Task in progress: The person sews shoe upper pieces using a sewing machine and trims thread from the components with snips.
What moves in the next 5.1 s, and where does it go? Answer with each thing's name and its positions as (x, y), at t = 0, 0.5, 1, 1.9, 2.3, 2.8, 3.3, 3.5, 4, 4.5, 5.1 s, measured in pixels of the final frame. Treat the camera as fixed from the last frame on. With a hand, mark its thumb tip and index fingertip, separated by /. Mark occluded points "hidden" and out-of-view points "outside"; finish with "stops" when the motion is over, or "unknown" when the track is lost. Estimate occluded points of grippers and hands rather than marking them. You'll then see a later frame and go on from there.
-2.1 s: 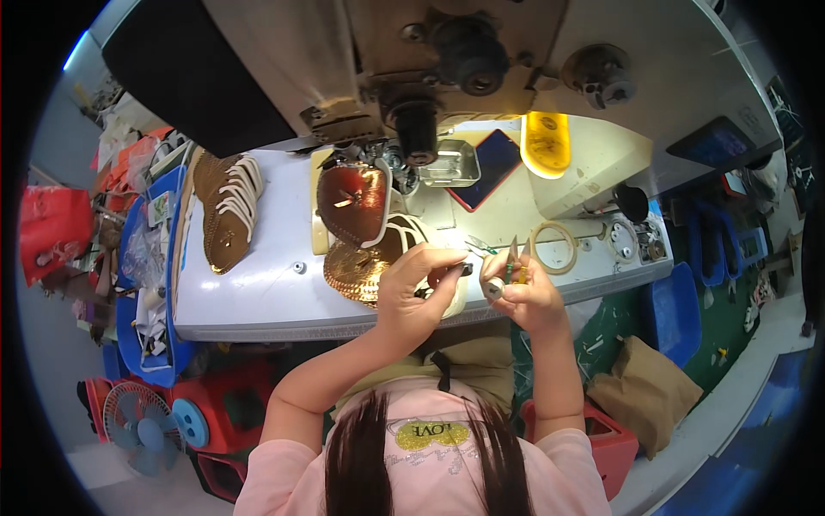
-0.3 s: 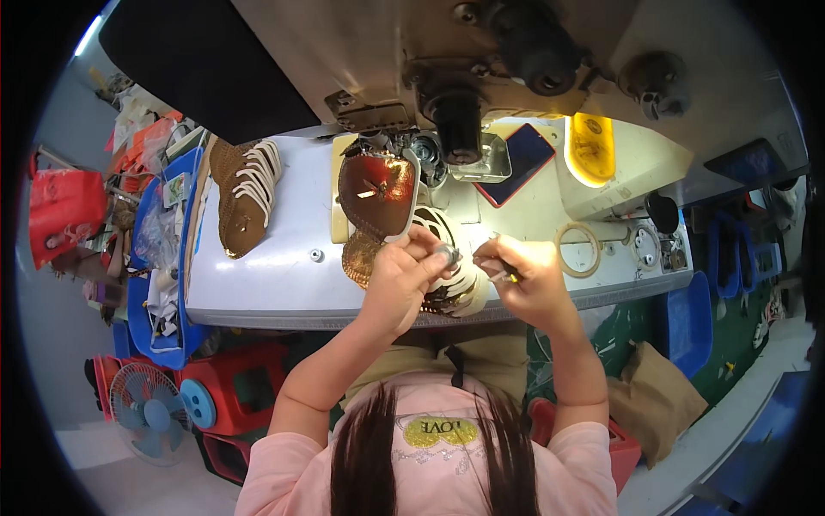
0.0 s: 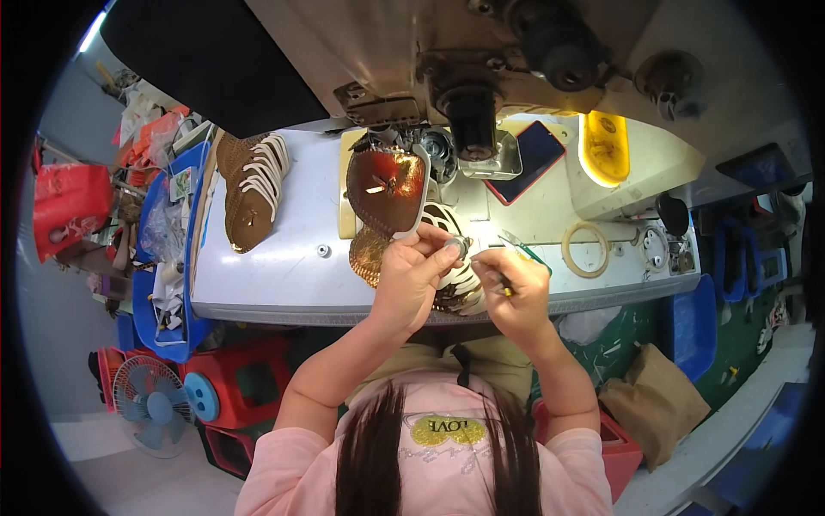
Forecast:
green and yellow thread snips: (504, 284) (510, 271) (519, 271) (514, 265) (515, 264) (502, 175) (485, 163) (493, 132) (492, 141) (508, 195) (479, 192)
metal bobbin case: (456, 248) (450, 248) (468, 295) hidden hidden hidden hidden hidden hidden hidden hidden
small thread bobbin: (458, 248) (451, 248) (468, 295) hidden hidden hidden hidden hidden hidden hidden hidden
left hand: (450, 247)/(447, 238) (445, 250)/(441, 240) (461, 300)/(473, 261) (421, 150)/(431, 142) (424, 146)/(428, 142) (422, 153)/(427, 144) (430, 176)/(434, 151) (427, 184)/(431, 158) (426, 182)/(433, 156) (416, 238)/(384, 208) (336, 258)/(331, 244)
right hand: (486, 276)/(482, 264) (485, 259)/(486, 260) (494, 274)/(497, 269) (502, 269)/(512, 235) (507, 265)/(508, 244) (500, 139)/(464, 135) (475, 123)/(466, 134) (471, 136)/(471, 165) (459, 148)/(454, 158) (479, 181)/(473, 164) (491, 185)/(464, 156)

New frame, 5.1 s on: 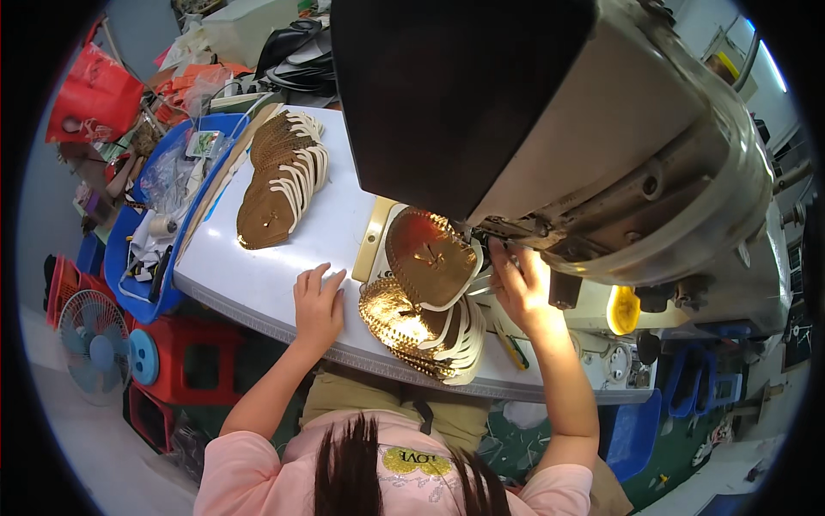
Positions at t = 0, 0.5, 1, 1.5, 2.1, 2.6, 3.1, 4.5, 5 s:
green and yellow thread snips: (496, 283) (505, 278) (510, 274) (489, 262) (480, 266) (472, 269) hidden (553, 345) (516, 307)
left hand: (340, 293)/(341, 279) (335, 297)/(342, 289) (329, 292)/(335, 286) (328, 289)/(333, 283) (323, 289)/(328, 284) (324, 288)/(330, 283) (322, 287)/(327, 281) (377, 287)/(405, 294) (407, 258)/(431, 261)
right hand: (507, 279)/(497, 249) (518, 275)/(497, 243) (516, 268)/(499, 241) (487, 256)/(489, 239) (492, 260)/(497, 255) (479, 272)/(481, 249) (493, 255)/(491, 252) (542, 339)/(549, 329) (545, 275)/(520, 282)

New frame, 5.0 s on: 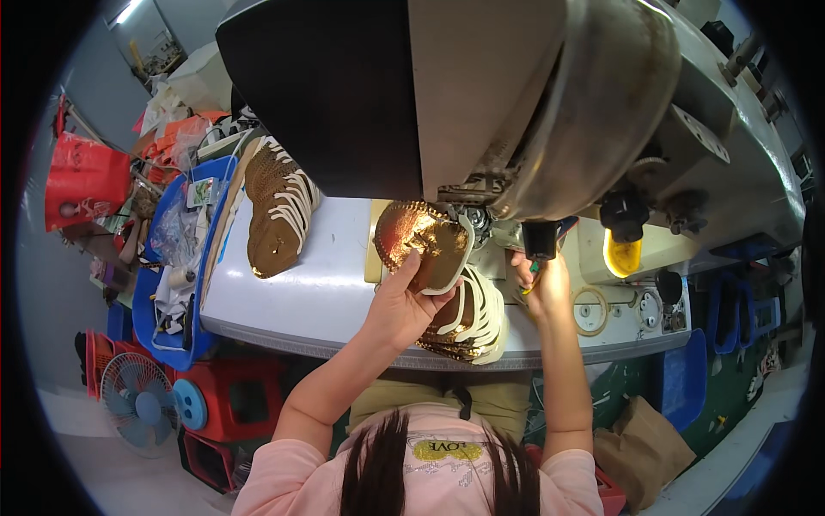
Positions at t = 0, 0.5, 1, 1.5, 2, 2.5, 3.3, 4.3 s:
green and yellow thread snips: (530, 273) (570, 296) (617, 325) (663, 321) (601, 297) (527, 270) (512, 290) (494, 284)
left hand: (407, 249)/(433, 247) (425, 257)/(431, 244) (436, 258)/(427, 235) (439, 263)/(429, 239) (434, 257)/(429, 236) (436, 257)/(432, 242) (418, 212)/(414, 191) (411, 204)/(414, 188)
right hand: (551, 235)/(527, 248) (508, 226)/(509, 235) (626, 284)/(619, 272) (668, 293)/(664, 280) (542, 241)/(542, 233) (518, 256)/(514, 245) (501, 280)/(496, 272) (480, 273)/(477, 267)

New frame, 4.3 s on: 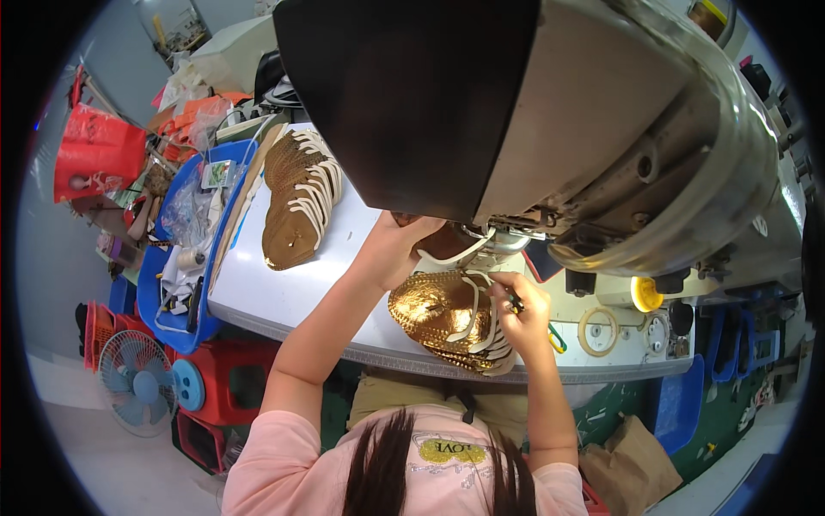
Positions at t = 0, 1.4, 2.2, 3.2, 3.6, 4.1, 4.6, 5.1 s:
green and yellow thread snips: (512, 299) (508, 275) (512, 274) (530, 287) (454, 322) (521, 299) (535, 268) (529, 267)
gold shoe upper with white trim: (449, 240) (423, 240) (421, 234) (431, 259) (436, 227) (436, 227) hidden hidden
gold shoe upper with white trim: (433, 304) (433, 304) (433, 304) (433, 304) (421, 290) (455, 298) (458, 277) (444, 260)
left hand: (440, 213)/(444, 196) (447, 254)/(445, 229) (450, 239)/(448, 218) (472, 255)/(472, 252) (411, 308)/(412, 264) (448, 276)/(449, 265) (461, 224)/(460, 211) (431, 181)/(438, 179)
right hand: (500, 287)/(497, 281) (474, 264)/(471, 280) (480, 262)/(473, 274) (503, 274)/(496, 280) (455, 315)/(454, 311) (489, 288)/(506, 310) (502, 260)/(505, 281) (498, 262)/(491, 277)

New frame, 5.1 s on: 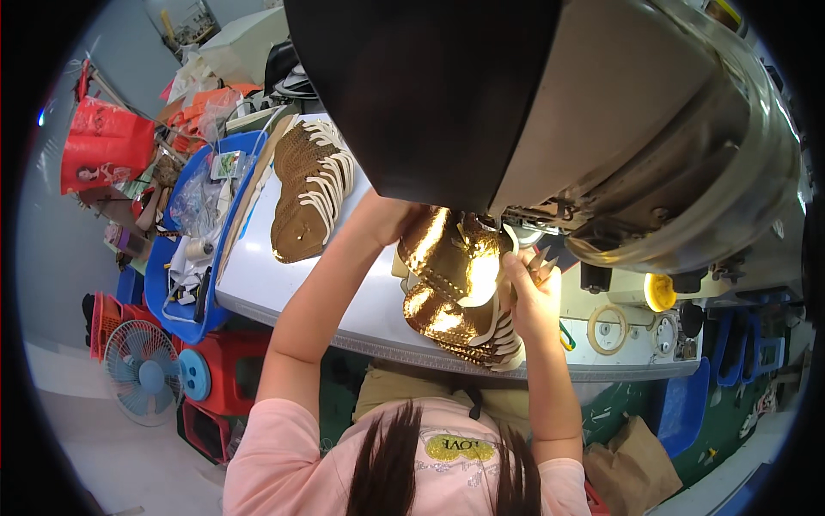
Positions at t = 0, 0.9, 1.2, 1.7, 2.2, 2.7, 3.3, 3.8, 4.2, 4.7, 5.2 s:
green and yellow thread snips: (540, 264) (524, 273) (521, 270) (523, 274) (546, 272) (552, 274) (631, 354) (569, 389) (556, 292) (560, 291) (561, 300)
gold shoe upper with white trim: (454, 255) (462, 234) (461, 234) (461, 235) (460, 235) (458, 236) (457, 233) (457, 231) (458, 235) (460, 236) (455, 231)
left hand: (443, 176)/(450, 174) (455, 220)/(456, 196) (451, 212)/(458, 194) (451, 213)/(450, 190) (451, 207)/(449, 185) (447, 206)/(443, 189) (448, 214)/(450, 196) (451, 212)/(450, 192) (453, 220)/(448, 189) (450, 216)/(448, 196) (442, 206)/(440, 188)
right hand: (509, 259)/(501, 274) (495, 269)/(483, 274) (490, 269)/(481, 275) (496, 264)/(482, 270) (520, 253)/(508, 265) (525, 259)/(526, 269) (620, 255)/(687, 251) (555, 326)/(575, 320) (538, 271)/(535, 283) (545, 293)/(551, 290) (559, 298)/(565, 289)

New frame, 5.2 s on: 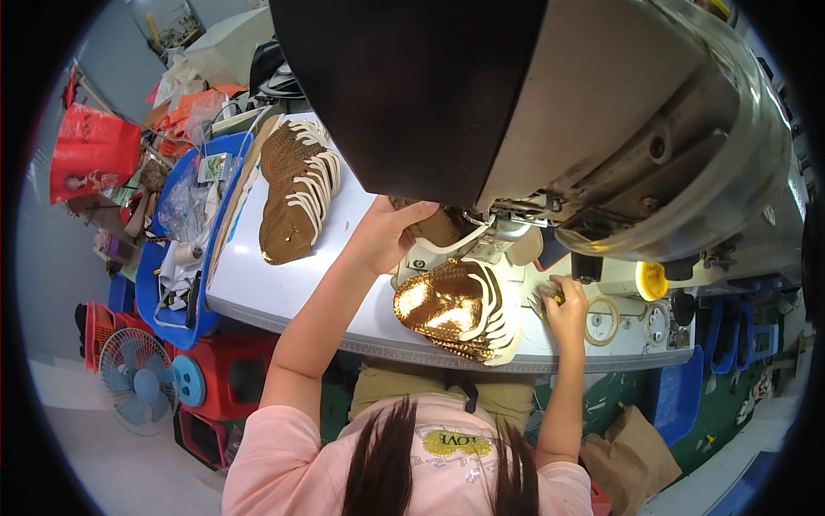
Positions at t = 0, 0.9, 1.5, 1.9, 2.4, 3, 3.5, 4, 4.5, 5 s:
green and yellow thread snips: (552, 292) (471, 324) (391, 242) (385, 254) (382, 263) (389, 265) (435, 340) (524, 300) (511, 274) (514, 270)
gold shoe upper with white trim: (443, 226) (434, 234) (439, 232) (431, 233) (426, 232) (430, 231) (441, 233) (435, 233) (427, 233) (427, 226)
left hand: (430, 201)/(427, 183) (467, 316)/(467, 264) (414, 221)/(413, 221) (417, 238)/(409, 229) (434, 250)/(432, 252) (428, 253)/(424, 250) (419, 317)/(474, 305) (424, 233)/(441, 223) (440, 253)/(442, 224) (445, 234)/(443, 212)
right hand: (550, 290)/(556, 281) (470, 318)/(481, 276) (546, 217)/(549, 196) (561, 201)/(568, 180) (555, 194)/(564, 176) (539, 204)/(551, 188) (457, 350)/(465, 325) (492, 286)/(486, 289) (475, 262)/(478, 278) (478, 257)/(476, 265)

